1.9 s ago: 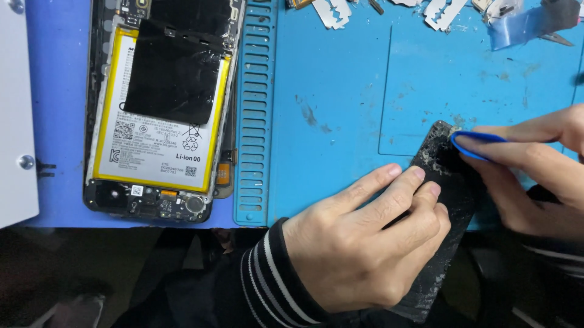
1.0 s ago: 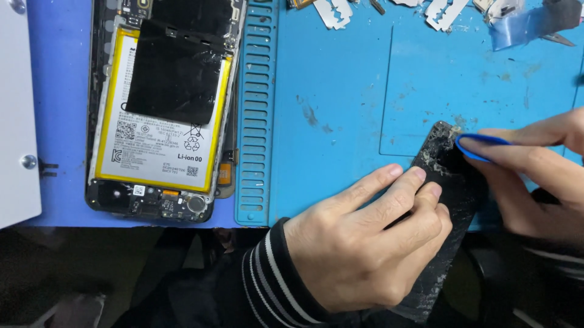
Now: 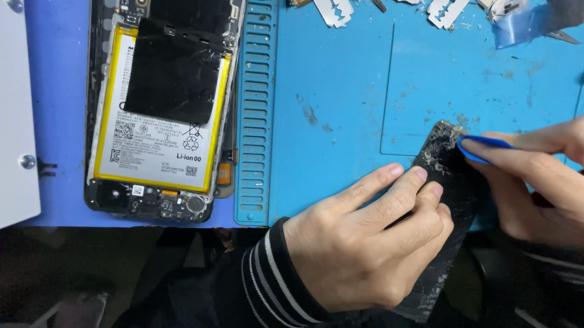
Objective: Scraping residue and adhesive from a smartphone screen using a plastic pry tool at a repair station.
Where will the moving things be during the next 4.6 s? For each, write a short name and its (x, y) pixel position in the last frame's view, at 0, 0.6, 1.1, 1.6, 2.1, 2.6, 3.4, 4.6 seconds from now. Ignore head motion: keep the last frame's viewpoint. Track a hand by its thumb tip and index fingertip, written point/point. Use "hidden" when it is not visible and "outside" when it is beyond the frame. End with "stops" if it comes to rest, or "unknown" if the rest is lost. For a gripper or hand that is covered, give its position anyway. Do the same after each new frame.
blue plastic pry pick: (484, 147) (480, 146) (478, 147) (478, 147) (477, 144) (478, 141) (484, 144) (470, 146)

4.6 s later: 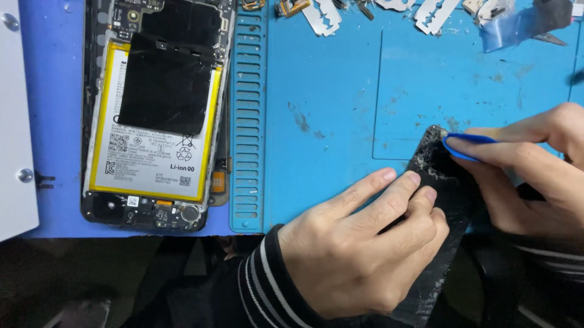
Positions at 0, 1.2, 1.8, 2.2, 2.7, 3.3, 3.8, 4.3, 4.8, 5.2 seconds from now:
blue plastic pry pick: (468, 145) (476, 146) (473, 136) (486, 153) (482, 154) (475, 145) (483, 143) (482, 144) (484, 151) (469, 144)
left hand: (430, 226)/(437, 210) (429, 217)/(433, 208) (428, 212)/(432, 206) (435, 219)/(440, 208) (436, 234)/(448, 213) (437, 230)/(448, 211) (436, 229)/(445, 211) (434, 222)/(439, 211) (435, 226)/(441, 209) (433, 227)/(440, 210)
right hand: (465, 161)/(462, 147) (464, 159)/(465, 149) (468, 154)/(464, 143) (476, 163)/(473, 152) (473, 169)/(469, 152) (472, 161)/(467, 147) (472, 159)/(467, 145) (468, 161)/(468, 146) (471, 161)/(470, 148) (465, 156)/(463, 144)

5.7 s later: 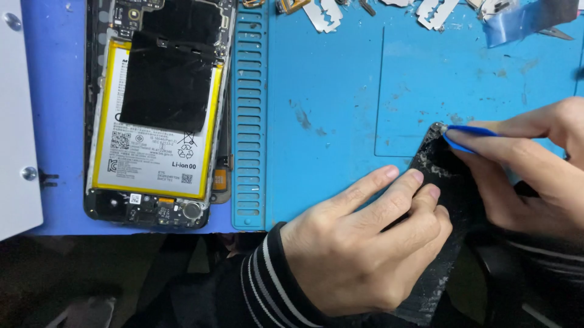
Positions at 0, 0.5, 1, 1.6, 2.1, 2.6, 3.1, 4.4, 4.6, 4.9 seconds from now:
blue plastic pry pick: (467, 137) (466, 132) (468, 135) (479, 146) (482, 147) (478, 146) (478, 140) (499, 151) (486, 149) (496, 147)
left hand: (432, 225)/(443, 205) (432, 226)/(439, 208) (431, 224)/(438, 206) (430, 219)/(436, 206) (430, 213)/(434, 205) (427, 217)/(431, 207) (431, 218)/(434, 207) (433, 235)/(445, 211) (429, 222)/(441, 205) (427, 212)/(434, 205)
right hand: (465, 148)/(461, 134) (465, 150)/(463, 134) (462, 150)/(461, 137) (470, 160)/(467, 146) (467, 157)/(465, 146) (468, 160)/(464, 146) (467, 156)/(463, 144) (491, 166)/(483, 154) (484, 164)/(472, 150) (482, 164)/(474, 147)

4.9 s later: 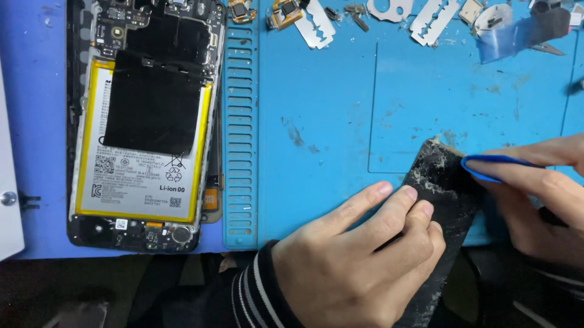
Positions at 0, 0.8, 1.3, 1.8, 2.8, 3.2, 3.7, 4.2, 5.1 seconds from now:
blue plastic pry pick: (493, 165) (484, 160) (479, 161) (482, 158) (484, 159) (488, 162) (488, 160) (485, 159) (463, 152)
right hand: (480, 181)/(471, 165) (472, 174)/(470, 163) (471, 172)/(469, 162) (471, 171)/(472, 161) (473, 173)/(472, 162) (475, 172)/(473, 164) (471, 171)/(472, 162) (466, 172)/(468, 159) (460, 168)/(455, 154)

